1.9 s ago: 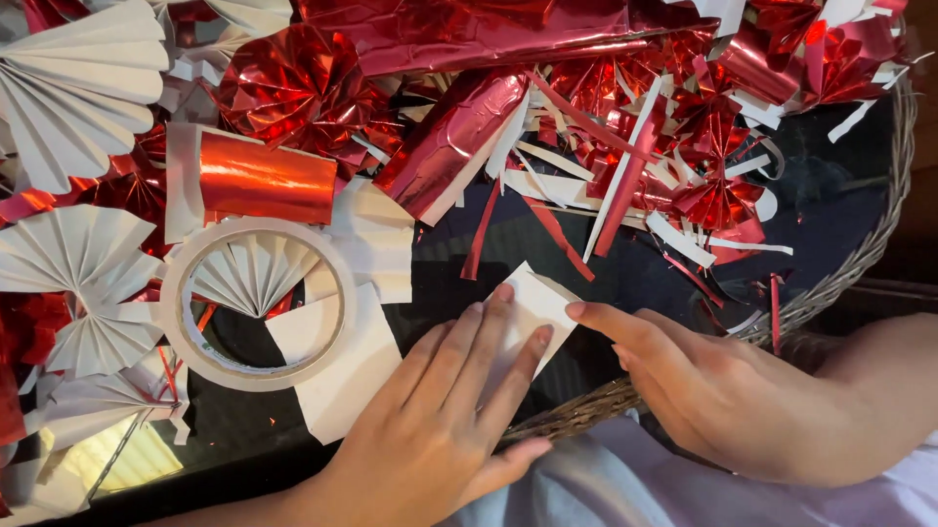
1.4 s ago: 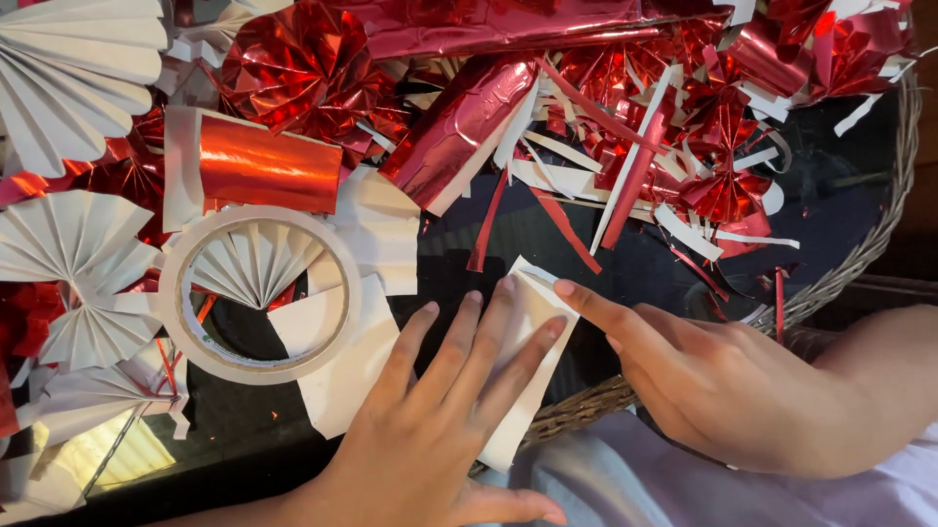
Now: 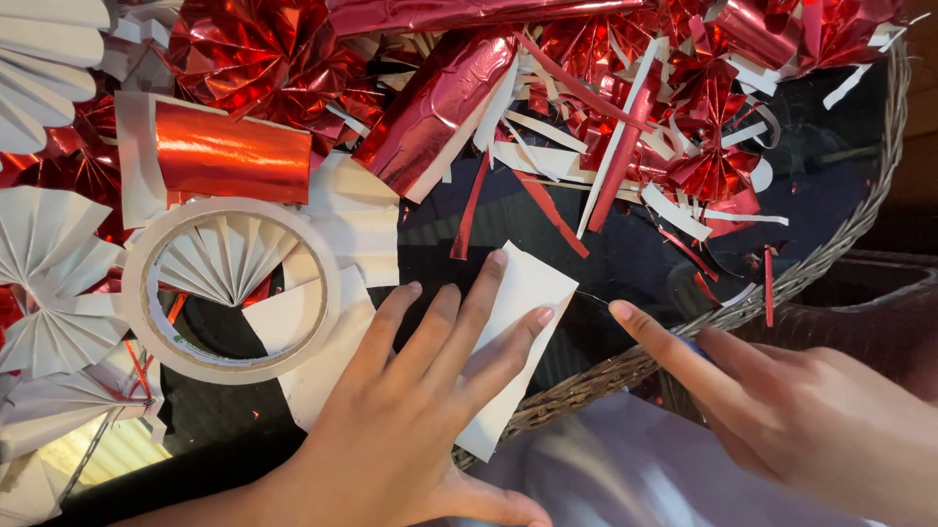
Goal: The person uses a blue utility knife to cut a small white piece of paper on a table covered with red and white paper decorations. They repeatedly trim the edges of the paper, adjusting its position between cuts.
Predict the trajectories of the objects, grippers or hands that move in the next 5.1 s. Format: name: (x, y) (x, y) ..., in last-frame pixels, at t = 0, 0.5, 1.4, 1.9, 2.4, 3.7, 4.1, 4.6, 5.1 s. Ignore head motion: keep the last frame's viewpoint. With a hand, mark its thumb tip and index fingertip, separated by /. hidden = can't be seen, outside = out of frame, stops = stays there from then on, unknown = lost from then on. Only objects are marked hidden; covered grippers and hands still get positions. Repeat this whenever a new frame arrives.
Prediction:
blue utility knife: (598, 300) (591, 228) (590, 254) (637, 126) (601, 279) (577, 365) (577, 328) (590, 358) (588, 372)
small white piece of paper: (513, 348) (470, 356) (457, 407) (465, 380) (469, 408) (497, 460) (503, 463) (500, 453) (499, 462)
left hand: outside/(544, 307) (478, 346)/(483, 291) (500, 352)/(495, 360) (498, 343)/(460, 351) (504, 336)/(490, 368) (522, 416)/(526, 413) (536, 436)/(557, 421) (524, 404)/(538, 395) (524, 421)/(535, 413)
right hand: (720, 387)/(632, 318) (560, 315)/(547, 245) (558, 326)/(565, 302) (574, 171)/(599, 113) (608, 330)/(589, 276) (570, 435)/(572, 337) (582, 386)/(568, 313) (585, 420)/(578, 334) (590, 441)/(583, 341)

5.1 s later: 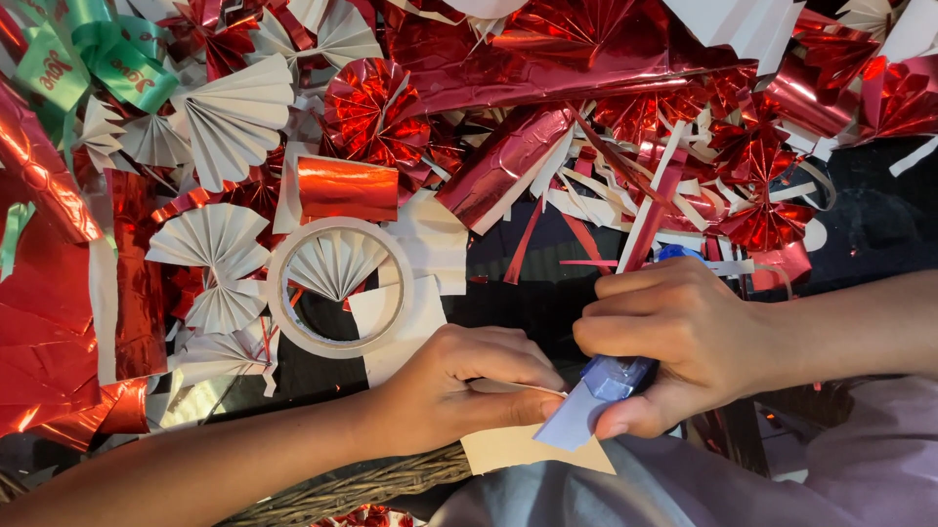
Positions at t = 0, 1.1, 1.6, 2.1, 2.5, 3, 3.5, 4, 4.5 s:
blue utility knife: (613, 378) (648, 324) (645, 325) (648, 246) (647, 237) (668, 314) (657, 331) (616, 327) (601, 326)
small white piece of paper: (528, 438) (520, 427) (528, 437) (561, 353) (561, 353) (566, 342) (550, 339) (533, 341) (532, 342)
left hand: (552, 408)/(565, 409) (566, 383)/(522, 404) (577, 401)/(570, 403) (532, 388)/(507, 265) (554, 440)/(553, 392) (583, 369)/(552, 317) (618, 393)/(560, 322) (604, 365)/(529, 318) (595, 355)/(525, 307)
right hand: (606, 431)/(613, 355) (613, 397)/(593, 326) (588, 332)/(589, 330) (636, 262)/(650, 214) (666, 274)/(629, 219) (677, 342)/(608, 258) (703, 358)/(623, 298) (690, 377)/(623, 317) (688, 375)/(622, 320)

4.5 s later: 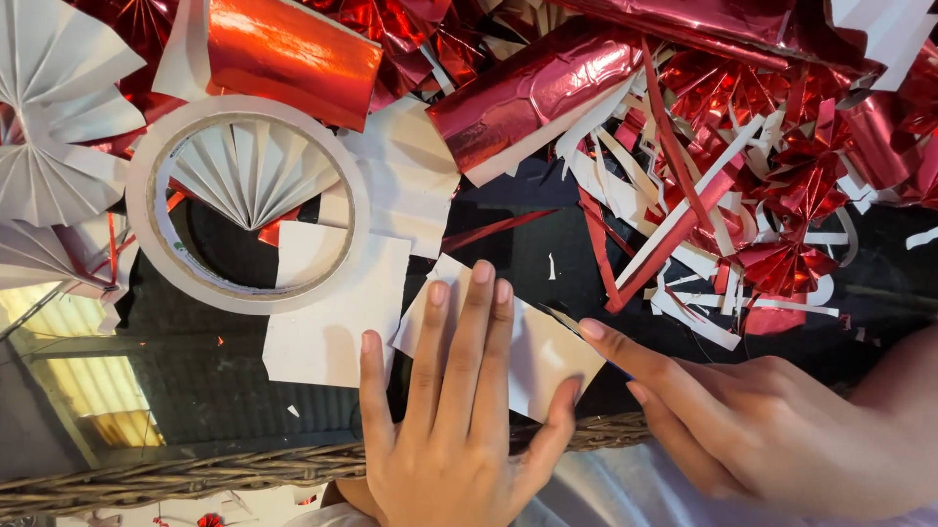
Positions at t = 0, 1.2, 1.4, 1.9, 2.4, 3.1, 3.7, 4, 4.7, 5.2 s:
blue utility knife: (575, 326) hidden hidden hidden hidden hidden (645, 309) (628, 296) (623, 296) (712, 312)
small white piece of paper: (501, 340) (501, 335) (502, 336) (501, 335) (499, 335) (504, 334) (546, 366) (558, 383) (552, 404) (514, 398)
left hand: (572, 371)/(500, 287) (572, 369)/(519, 281) (569, 368)/(518, 280) (569, 362)/(517, 278) (567, 363)/(515, 277) (574, 367)/(517, 278) (595, 410)/(530, 345) (574, 408)/(532, 409) (559, 416)/(556, 513) (536, 452)/(551, 444)
right hand: (653, 406)/(605, 329) (653, 402)/(600, 337) (658, 404)/(602, 338) (665, 405)/(604, 345) (676, 416)/(613, 351) (688, 424)/(631, 354) (613, 360)/(604, 314) (594, 367)/(590, 336) (575, 377)/(579, 346) (617, 396)/(688, 376)

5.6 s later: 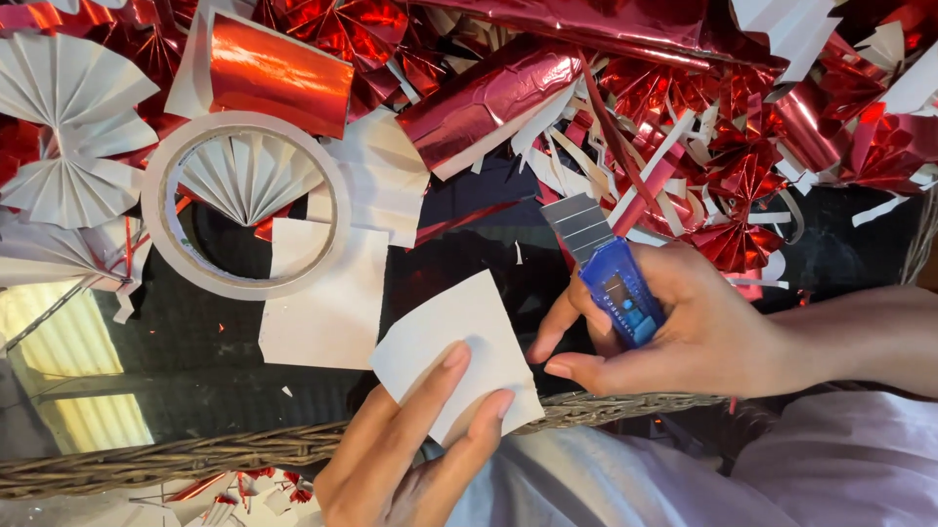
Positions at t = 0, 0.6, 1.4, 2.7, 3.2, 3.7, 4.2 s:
blue utility knife: (616, 287) (599, 289) (588, 296) (613, 424) (597, 406) (612, 420) (603, 422)
small white piece of paper: (460, 359) (465, 354) (475, 351) (460, 388) (456, 389) stops
left hand: (494, 391)/(500, 399) (503, 384)/(496, 369) (509, 387)/(485, 347) (560, 452)/(470, 372) (558, 474)/(468, 372) (546, 460)/(420, 336) (548, 470)/(424, 343)
right hand: (556, 372)/(613, 340) (548, 371)/(600, 344) (546, 365)/(595, 342) (640, 488)/(564, 375) (613, 476)/(570, 363) (629, 494)/(583, 377) (617, 496)/(580, 379)

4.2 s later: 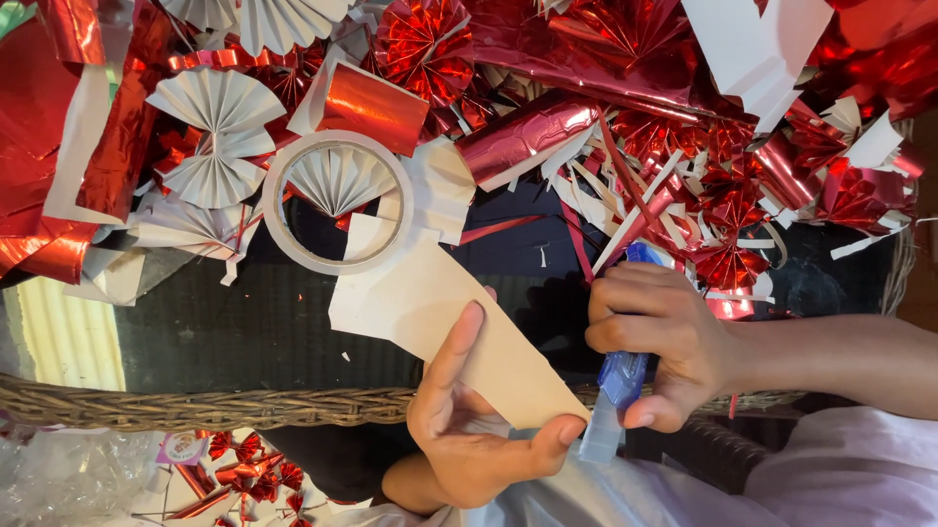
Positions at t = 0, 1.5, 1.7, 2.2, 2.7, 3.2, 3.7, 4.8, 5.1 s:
blue utility knife: (621, 375) (622, 360) (624, 359) (660, 338) (632, 359) (632, 359) (659, 312) (708, 292) (651, 335)
small white piece of paper: (495, 348) (519, 351) (520, 350) (545, 353) (531, 358) (534, 366) (567, 370) (556, 351) (545, 346)
left hand: (574, 421)/(474, 314) (596, 432)/(514, 324) (598, 426)/(521, 324) (632, 441)/(546, 328) (618, 434)/(535, 332) (634, 445)/(544, 344) (653, 455)/(576, 341) (603, 387)/(564, 336) (596, 392)/(525, 314)
right hand: (634, 417)/(601, 351) (639, 403)/(603, 337) (639, 398)/(602, 335) (683, 375)/(630, 319) (649, 397)/(611, 336) (650, 397)/(612, 332) (683, 341)/(638, 306) (687, 309)/(654, 285) (663, 381)/(631, 324)

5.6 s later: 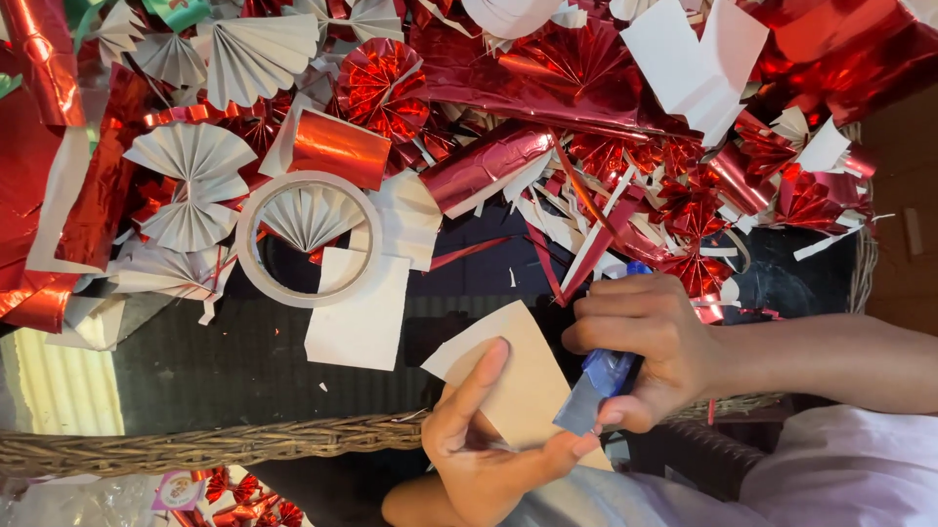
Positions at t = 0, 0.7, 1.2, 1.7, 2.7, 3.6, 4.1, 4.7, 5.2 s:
blue utility knife: (607, 370) (603, 373) (614, 376) (610, 380) (633, 318) (661, 339) (622, 234) (606, 358) (610, 381)
small white piece of paper: (513, 384) (518, 393) (524, 390) (532, 391) (582, 425) (564, 377) (498, 365) (514, 376) (518, 380)
left hand: (587, 439)/(500, 348) (596, 448)/(504, 362) (598, 440)/(512, 358) (601, 446)/(521, 361) (652, 485)/(575, 382) (617, 424)/(543, 346) (563, 416)/(482, 347) (572, 428)/(482, 334) (587, 429)/(481, 337)
right hand: (606, 415)/(582, 356) (598, 413)/(579, 350) (614, 415)/(588, 355) (612, 417)/(584, 365) (640, 344)/(605, 317) (598, 327)/(599, 323) (626, 239)/(586, 191) (604, 398)/(608, 352) (611, 427)/(613, 366)

